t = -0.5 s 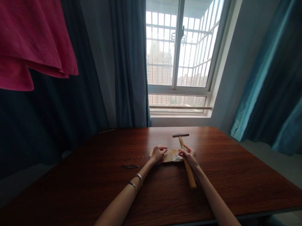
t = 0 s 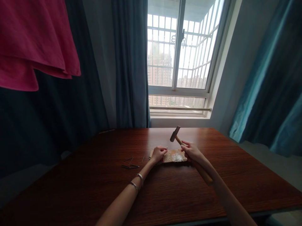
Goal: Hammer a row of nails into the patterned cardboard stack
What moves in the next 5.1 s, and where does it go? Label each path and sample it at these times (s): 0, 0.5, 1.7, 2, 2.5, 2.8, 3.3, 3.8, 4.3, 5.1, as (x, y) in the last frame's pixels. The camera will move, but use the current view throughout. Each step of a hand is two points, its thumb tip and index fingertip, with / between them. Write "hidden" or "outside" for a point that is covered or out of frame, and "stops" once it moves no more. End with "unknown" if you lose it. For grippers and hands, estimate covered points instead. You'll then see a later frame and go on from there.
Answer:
wooden-handled hammer: (187, 151) (183, 155) (182, 161) (182, 161) (183, 160) (182, 159) (182, 160) (183, 160) (191, 161) (204, 166)
left hand: (167, 151)/(168, 150) (167, 151)/(168, 151) (167, 152)/(168, 153) (166, 152)/(168, 153) (166, 152)/(168, 153) (166, 152)/(168, 153) (166, 152)/(168, 153) (166, 152)/(168, 153) (166, 152)/(167, 151) (161, 159)/(161, 157)
right hand: (181, 146)/(179, 141) (176, 149)/(173, 145) (176, 152)/(173, 145) (176, 152)/(174, 146) (176, 152)/(174, 146) (176, 152)/(174, 146) (175, 152)/(172, 146) (175, 152)/(173, 146) (186, 152)/(185, 148) (201, 160)/(200, 159)

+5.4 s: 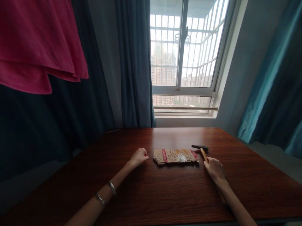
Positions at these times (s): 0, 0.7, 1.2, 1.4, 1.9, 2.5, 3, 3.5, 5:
thin metal nail: hidden hidden (163, 147) (167, 148) (168, 149) stops
left hand: (147, 157)/(146, 157) (149, 155)/(148, 155) (163, 147)/(164, 147) (167, 147)/(168, 147) (168, 148)/(169, 148) stops

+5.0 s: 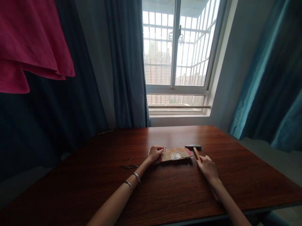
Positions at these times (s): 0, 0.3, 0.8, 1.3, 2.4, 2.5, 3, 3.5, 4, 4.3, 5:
wooden-handled hammer: (203, 168) (203, 168) (202, 159) (185, 152) (179, 154) (179, 154) (179, 155) (177, 155) (178, 155) stops
right hand: (199, 160)/(199, 159) (199, 160)/(199, 159) (196, 151)/(196, 147) (176, 144)/(174, 141) (171, 147)/(168, 143) (171, 147)/(168, 144) (171, 147)/(168, 144) (170, 148)/(167, 145) (170, 147)/(167, 144) stops

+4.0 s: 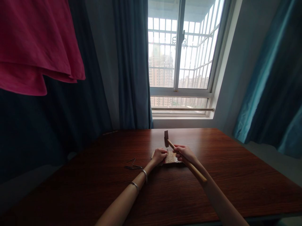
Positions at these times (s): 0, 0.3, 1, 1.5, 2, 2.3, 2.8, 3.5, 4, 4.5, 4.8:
wooden-handled hammer: (182, 157) (183, 157) (185, 157) (186, 157) (190, 158) (192, 158) (193, 159) (192, 158) (189, 157) (186, 155) (185, 155)
thin metal nail: (167, 152) (167, 152) (167, 152) (167, 152) (153, 147) (146, 155) (156, 150) (169, 151) stops
left hand: (167, 153)/(168, 155) (167, 153)/(168, 155) (167, 153)/(168, 154) (167, 153)/(168, 154) (150, 153)/(150, 154) (145, 160)/(144, 159) (157, 152)/(156, 151) (170, 150)/(169, 152) stops
right hand: (174, 149)/(172, 145) (175, 148)/(172, 144) (176, 149)/(173, 145) (178, 149)/(175, 145) (182, 150)/(178, 146) (184, 149)/(180, 145) (185, 150)/(182, 146) (183, 150)/(180, 146) (181, 148)/(178, 144) (179, 147)/(176, 144) (178, 146)/(176, 143)

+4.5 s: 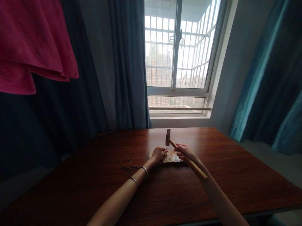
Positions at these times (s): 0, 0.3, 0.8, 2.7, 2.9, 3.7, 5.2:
wooden-handled hammer: (183, 154) (182, 154) (182, 154) (182, 157) (182, 160) (192, 162) (204, 170)
left hand: (168, 151)/(167, 153) (167, 151)/(167, 154) (167, 152)/(166, 155) (167, 152)/(167, 155) (168, 152)/(167, 155) (161, 152)/(163, 149) (142, 158)/(142, 157)
right hand: (176, 147)/(173, 144) (175, 146)/(173, 143) (175, 146)/(173, 143) (175, 148)/(172, 144) (175, 150)/(172, 146) (188, 154)/(186, 149) (197, 162)/(198, 163)

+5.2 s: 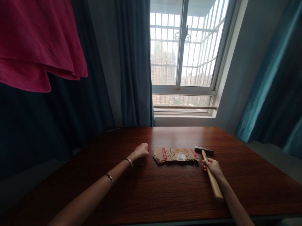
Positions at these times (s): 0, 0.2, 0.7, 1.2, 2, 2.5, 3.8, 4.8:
wooden-handled hammer: (209, 169) (207, 170) (207, 170) (206, 170) (206, 170) (206, 170) (200, 159) (185, 155)
thin metal nail: hidden (151, 147) (159, 144) (167, 149) stops
left hand: (146, 154)/(147, 154) (149, 150)/(150, 149) (160, 144)/(160, 143) (167, 147)/(168, 147) (168, 148)/(169, 148) (169, 148)/(169, 148) (169, 150)/(171, 149) (168, 150)/(170, 151)
right hand: (202, 161)/(203, 162) (201, 161)/(201, 161) (201, 161)/(201, 162) (201, 161)/(200, 161) (201, 161)/(200, 162) (201, 160)/(200, 161) (191, 151)/(190, 143) (177, 150)/(173, 143)

